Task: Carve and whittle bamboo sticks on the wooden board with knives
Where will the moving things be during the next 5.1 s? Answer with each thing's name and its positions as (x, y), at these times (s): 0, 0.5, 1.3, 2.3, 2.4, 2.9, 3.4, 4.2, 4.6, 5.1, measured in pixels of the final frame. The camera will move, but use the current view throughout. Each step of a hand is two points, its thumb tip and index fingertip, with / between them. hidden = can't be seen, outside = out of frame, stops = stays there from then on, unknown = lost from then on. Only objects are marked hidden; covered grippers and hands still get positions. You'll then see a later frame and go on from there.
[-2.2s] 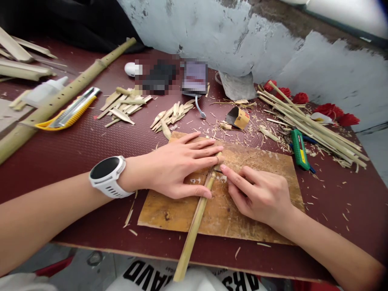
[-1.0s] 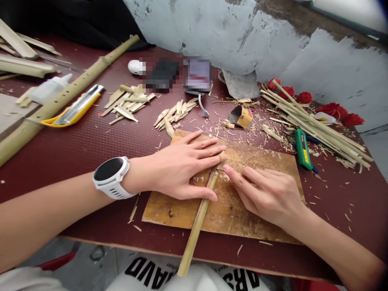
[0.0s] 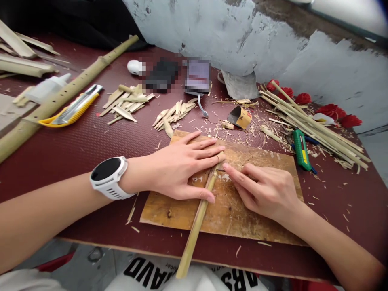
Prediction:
wooden-handled carving knife: (224, 171) (221, 170) (234, 174) (231, 174) (231, 175) (231, 173) stops
right hand: (237, 179)/(224, 167) (238, 180)/(223, 168) (234, 177)/(233, 165) (233, 178)/(231, 167) (233, 178)/(231, 167) (233, 176)/(231, 165) (233, 177)/(231, 166) (233, 177)/(231, 166) (233, 178)/(229, 169) (231, 177)/(227, 166)

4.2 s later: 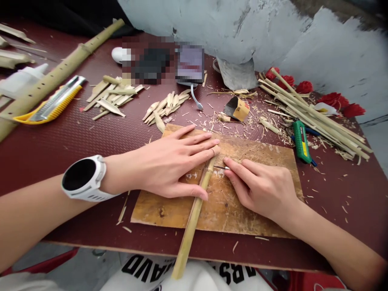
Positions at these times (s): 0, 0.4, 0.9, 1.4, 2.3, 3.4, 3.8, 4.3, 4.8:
split bamboo stick: (195, 213) (196, 212) (195, 211) (194, 212) (205, 210) (207, 214) (197, 204) (199, 158) (203, 155)
wooden-handled carving knife: (227, 168) (227, 169) (225, 168) (225, 167) (228, 165) (264, 167) (257, 173) (278, 161) (253, 156)
left hand: (209, 200)/(223, 152) (206, 198)/(219, 149) (204, 197)/(219, 148) (203, 197)/(224, 154) (204, 199)/(221, 155) (223, 206)/(215, 152) (208, 203)/(198, 190) (195, 164)/(192, 161) (202, 159)/(192, 159)
right hand: (229, 172)/(227, 161) (229, 173)/(225, 164) (227, 173)/(223, 161) (226, 173)/(222, 160) (229, 171)/(227, 161) (251, 162)/(263, 144) (238, 166)/(237, 153) (269, 188)/(265, 137) (249, 159)/(242, 140)

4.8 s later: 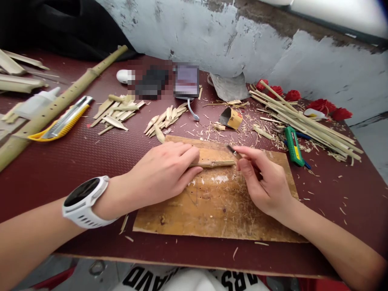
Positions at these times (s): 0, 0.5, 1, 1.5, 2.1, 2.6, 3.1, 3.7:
wooden-handled carving knife: (245, 162) (221, 157) (217, 157) (214, 154) (212, 156) (210, 160) (213, 154) (212, 155)
left hand: (198, 167)/(190, 167) (199, 166)/(193, 166) (199, 167)/(192, 170) (199, 170)/(194, 175) stops
right hand: (241, 165)/(234, 148) (238, 173)/(222, 155) (233, 178)/(219, 157) (228, 176)/(213, 154) (227, 178)/(212, 156) (226, 181)/(212, 161) (227, 177)/(212, 156) (227, 175)/(213, 156)

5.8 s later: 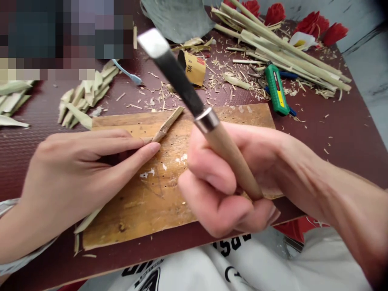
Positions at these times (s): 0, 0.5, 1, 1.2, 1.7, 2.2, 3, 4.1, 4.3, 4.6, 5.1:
split bamboo stick: hidden hidden (153, 141) (140, 138) (148, 129) (155, 137) (135, 163) (149, 203) (150, 211) (151, 215) (151, 217)
wooden-handled carving knife: hidden hidden hidden (198, 106) (202, 119) (201, 120) (191, 136) (191, 143) (177, 147) (176, 148) (173, 150)

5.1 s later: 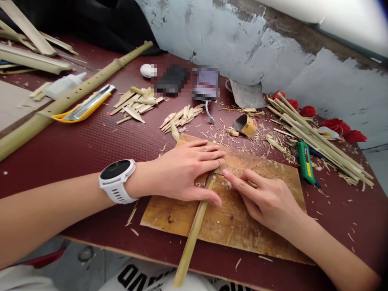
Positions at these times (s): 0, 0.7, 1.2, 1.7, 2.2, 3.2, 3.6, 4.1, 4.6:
split bamboo stick: (198, 220) (198, 220) (197, 220) (199, 216) (198, 211) (237, 185) (244, 185) (241, 182) (241, 180)
wooden-handled carving knife: (224, 175) (228, 177) (225, 176) (227, 178) (263, 171) (330, 177) (310, 198) (274, 187) (267, 185)
left hand: (220, 205)/(229, 166) (219, 205)/(229, 167) (219, 207)/(227, 165) (219, 207)/(225, 163) (220, 190)/(210, 175) (236, 186)/(229, 184) (244, 188)/(236, 185) (236, 184)/(228, 182) (234, 184)/(227, 182)
right hand: (244, 187)/(225, 173) (241, 188)/(227, 172) (240, 188)/(225, 173) (246, 190)/(227, 175) (255, 177)/(257, 165) (329, 180)/(337, 164) (334, 179)/(314, 196) outside/(320, 196) (377, 171)/(288, 186)

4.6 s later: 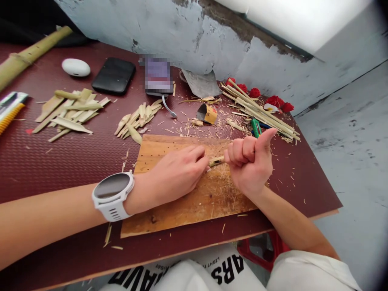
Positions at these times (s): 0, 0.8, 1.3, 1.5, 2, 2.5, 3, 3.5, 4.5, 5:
wooden-handled carving knife: (226, 159) (224, 160) (222, 162) (221, 163) (222, 165) (221, 167) (224, 162) stops
right hand: (280, 129)/(240, 156) (273, 130)/(250, 163) (268, 133)/(249, 167) (264, 136)/(247, 170) (268, 142)/(249, 176) (272, 160)/(246, 186) (278, 145)/(251, 175) (280, 145)/(250, 174) (266, 150)/(247, 180) (280, 156)/(249, 182)

